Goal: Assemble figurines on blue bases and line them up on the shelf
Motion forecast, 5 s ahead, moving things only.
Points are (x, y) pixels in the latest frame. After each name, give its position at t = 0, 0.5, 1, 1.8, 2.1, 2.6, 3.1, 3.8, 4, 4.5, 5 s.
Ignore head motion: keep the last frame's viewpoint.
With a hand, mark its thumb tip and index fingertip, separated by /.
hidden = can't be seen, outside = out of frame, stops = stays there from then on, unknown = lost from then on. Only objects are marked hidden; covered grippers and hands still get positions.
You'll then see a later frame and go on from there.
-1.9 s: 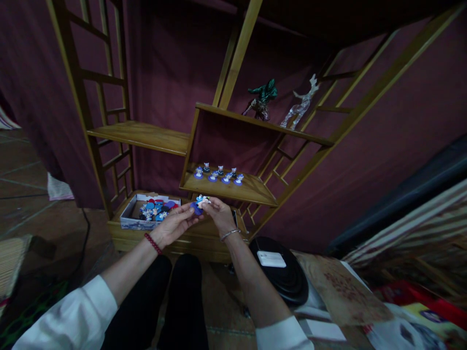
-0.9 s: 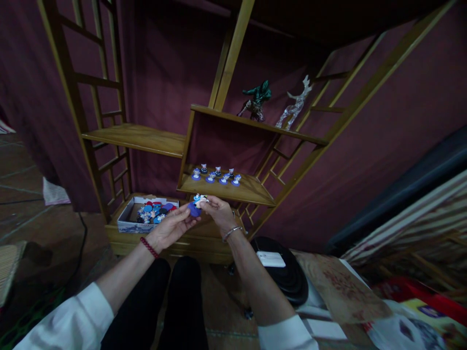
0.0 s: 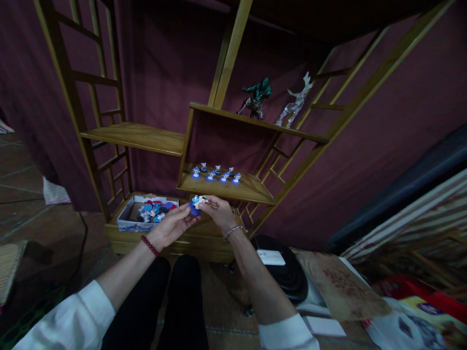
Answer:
white and blue figurine on a blue base: (197, 204) (197, 204) (197, 205) (197, 207) (196, 208) (196, 210) (196, 210) (215, 202) (225, 202) (246, 200) (255, 189)
left hand: (192, 210)/(197, 206) (193, 211)/(197, 205) (193, 212)/(197, 206) (192, 212)/(197, 210) (191, 214)/(195, 212) (191, 214)/(194, 213) (192, 215)/(194, 213) (210, 209)/(213, 204) (221, 209)/(223, 205) (241, 205)/(245, 202) (252, 192)/(256, 191)
right hand: (198, 206)/(198, 200) (200, 205)/(200, 200) (199, 207)/(199, 201) (198, 209)/(196, 202) (196, 211)/(194, 204) (196, 213)/(194, 206) (198, 211)/(195, 205) (216, 207)/(215, 197) (226, 206)/(224, 200) (247, 203)/(243, 198) (257, 191)/(254, 187)

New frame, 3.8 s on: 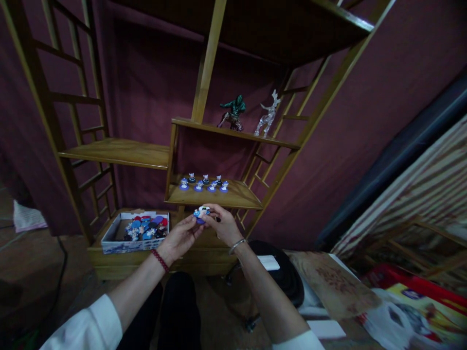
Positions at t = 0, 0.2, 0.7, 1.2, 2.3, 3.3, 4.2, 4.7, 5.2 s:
white and blue figurine on a blue base: (202, 213) (212, 212) (234, 208) (241, 195) stops
left hand: (198, 220)/(200, 215) (208, 219)/(211, 215) (228, 213)/(231, 209) (238, 199)/(241, 197) (242, 201)/(238, 201) (241, 202)/(237, 198) (240, 201)/(238, 198) (239, 200)/(238, 197) (233, 197)/(236, 197)
right hand: (203, 217)/(202, 207) (213, 216)/(211, 209) (233, 210)/(230, 206) (243, 198)/(240, 194) (241, 198)/(239, 195) (241, 198)/(240, 195) (241, 198)/(239, 196) (240, 201)/(240, 191) (240, 200)/(240, 191)

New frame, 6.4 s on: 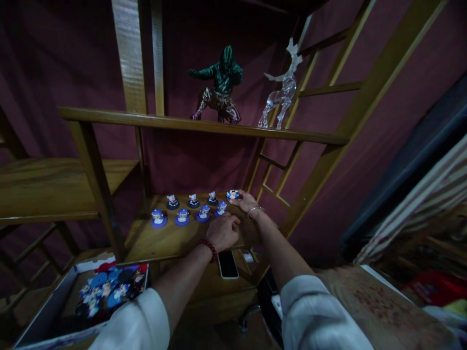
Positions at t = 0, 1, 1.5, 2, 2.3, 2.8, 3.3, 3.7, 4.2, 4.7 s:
left hand: (233, 226)/(240, 224) (233, 226)/(240, 223) (233, 226)/(239, 224) (232, 236)/(238, 232) (223, 259)/(230, 259) (121, 344)/(133, 334) (96, 319)/(105, 308) (105, 306)/(110, 299) (114, 298)/(116, 284) (112, 293)/(111, 292)
right hand: (229, 201)/(230, 193) (229, 201)/(230, 193) (230, 201)/(234, 190) (247, 217)/(246, 209) (234, 247)/(229, 238) (133, 338)/(127, 322) (113, 310)/(108, 300) (117, 302)/(116, 299) (118, 300)/(120, 278) (115, 296)/(111, 291)

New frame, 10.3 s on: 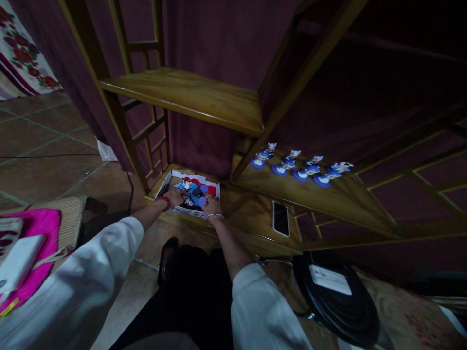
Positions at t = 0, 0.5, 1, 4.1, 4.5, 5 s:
white and purple figurine on a blue base: (202, 201) (193, 198) (192, 197) (207, 206) (234, 220) (269, 238)
left hand: (185, 199)/(188, 195) (192, 199)/(196, 195) (187, 198)/(187, 195) (207, 209)/(209, 203) (228, 221)/(230, 219) (262, 238)/(263, 238)
right hand: (206, 202)/(206, 198) (197, 200)/(195, 194) (193, 204)/(195, 196) (211, 207)/(214, 200) (234, 221)/(237, 213) (270, 240)/(272, 222)

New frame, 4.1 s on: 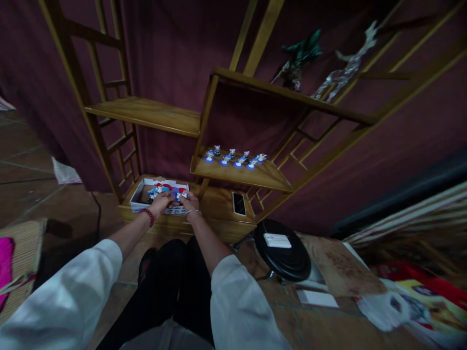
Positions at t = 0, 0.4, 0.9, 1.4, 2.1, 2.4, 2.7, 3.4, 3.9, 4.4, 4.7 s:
white and purple figurine on a blue base: (177, 196) (197, 199) (216, 199) (217, 198) (212, 198) (206, 199) (189, 205) (178, 214) (187, 210) (187, 198) (189, 193)
left hand: (177, 197)/(179, 193) (193, 200)/(194, 198) (211, 198)/(212, 199) (208, 196)/(209, 199) (203, 195)/(207, 197) (199, 197)/(202, 200) (183, 204)/(187, 208) (174, 214)/(178, 220) (178, 209)/(185, 214) (177, 199)/(180, 199) (180, 195)/(182, 197)
right hand: (180, 196)/(183, 192) (197, 199)/(199, 195) (217, 200)/(219, 191) (218, 199)/(220, 191) (213, 198)/(216, 186) (207, 201)/(210, 188) (191, 208)/(192, 194) (177, 217)/(177, 203) (187, 213)/(187, 199) (187, 200)/(188, 190) (189, 196)/(189, 186)

